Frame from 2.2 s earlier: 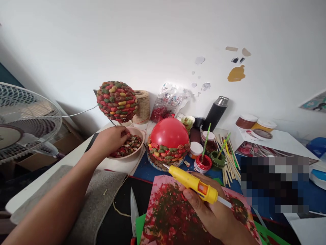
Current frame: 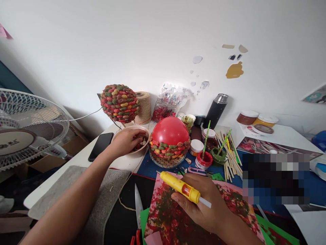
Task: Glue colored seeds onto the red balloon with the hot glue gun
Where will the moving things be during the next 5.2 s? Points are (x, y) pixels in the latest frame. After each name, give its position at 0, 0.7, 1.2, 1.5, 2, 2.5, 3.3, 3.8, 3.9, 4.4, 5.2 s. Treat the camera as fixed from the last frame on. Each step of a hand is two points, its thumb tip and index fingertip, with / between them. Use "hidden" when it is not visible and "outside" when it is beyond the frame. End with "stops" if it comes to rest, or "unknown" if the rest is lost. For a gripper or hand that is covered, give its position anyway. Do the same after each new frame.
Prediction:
yellow hot glue gun: (180, 186) (177, 190) (199, 172) (206, 164) (201, 165) (200, 168) (213, 160) (209, 162) (209, 162) (218, 158) (202, 173)
green painted seed shell: hidden hidden (150, 143) (182, 169) (187, 174) (186, 176) (193, 190) (196, 196) (197, 199) (185, 176) (166, 155)
right hand: (172, 190)/(182, 200) (169, 196)/(183, 204) (191, 175)/(185, 183) (198, 167)/(191, 174) (188, 168)/(188, 172) (186, 170)/(186, 175) (221, 160)/(188, 162) (212, 162)/(186, 162) (210, 162)/(187, 163) (222, 158)/(195, 160) (198, 178)/(189, 186)

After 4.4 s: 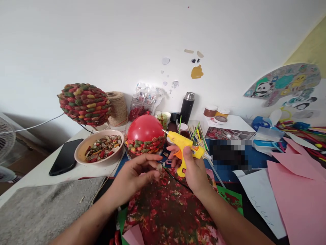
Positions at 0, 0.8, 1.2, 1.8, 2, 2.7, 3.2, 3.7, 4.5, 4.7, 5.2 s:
yellow hot glue gun: (184, 146) (171, 160) stops
green painted seed shell: (159, 167) (140, 150) (141, 151) stops
left hand: (162, 173)/(164, 161) (144, 153)/(139, 148) (145, 154)/(141, 148) (146, 156)/(142, 149) (146, 155)/(142, 149) (146, 155)/(142, 147) (146, 155)/(139, 151) stops
right hand: (185, 144)/(168, 151) (165, 164)/(162, 175) (164, 163)/(165, 176) (164, 163)/(166, 179) (164, 163)/(165, 180) (162, 162)/(164, 178) (161, 162)/(164, 178) (162, 163)/(163, 177) (162, 161)/(165, 177) stops

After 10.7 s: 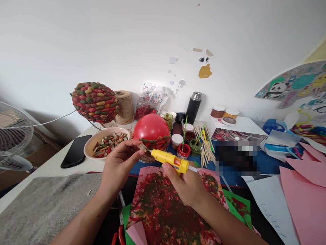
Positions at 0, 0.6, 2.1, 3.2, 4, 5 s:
yellow hot glue gun: (170, 160) (171, 159) (172, 159) (170, 160) (187, 147) (184, 147)
green painted seed shell: (143, 147) (144, 147) (146, 148) (143, 146) (142, 137) hidden
left hand: (146, 150)/(140, 144) (147, 150)/(142, 145) (149, 152)/(145, 147) (145, 150)/(140, 144) (142, 139)/(143, 135) (153, 138)/(156, 139)
right hand: (164, 162)/(166, 175) (165, 162)/(163, 171) (165, 161)/(166, 175) (164, 162)/(168, 176) (181, 148)/(176, 161) (180, 150)/(175, 162)

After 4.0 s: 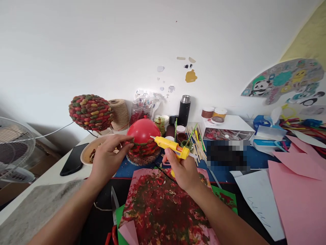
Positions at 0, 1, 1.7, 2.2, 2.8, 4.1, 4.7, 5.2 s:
yellow hot glue gun: (172, 147) (169, 147) (165, 150) (165, 150) (167, 151) hidden (173, 154) (165, 160)
left hand: (132, 142)/(133, 139) (143, 141)/(146, 142) (139, 142)/(144, 142) (142, 143)/(145, 141) (133, 153)/(137, 152) (168, 168)/(172, 171) (106, 144)/(107, 147) (103, 155)/(101, 159)
right hand: (165, 148)/(164, 161) (164, 149)/(162, 162) (158, 153)/(158, 164) (158, 153)/(158, 164) (161, 153)/(159, 165) unknown

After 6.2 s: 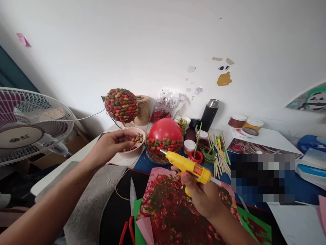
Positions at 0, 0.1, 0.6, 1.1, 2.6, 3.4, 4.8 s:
yellow hot glue gun: (189, 167) (193, 165) (204, 155) (202, 152) (196, 161) (191, 164) (190, 163)
orange painted seed shell: (133, 142) (143, 143) (188, 173) (181, 171) (161, 146) (162, 147) (166, 149)
left hand: (138, 142)/(136, 138) (145, 146)/(142, 142) (192, 178)/(193, 174) (184, 175)/(187, 170) (163, 146)/(160, 142) (164, 148)/(160, 144) (167, 151)/(163, 146)
right hand: (181, 171)/(176, 179) (186, 168)/(176, 174) (205, 152)/(185, 156) (204, 151)/(181, 154) (190, 162)/(179, 168) (184, 164)/(176, 176) (184, 163)/(181, 177)

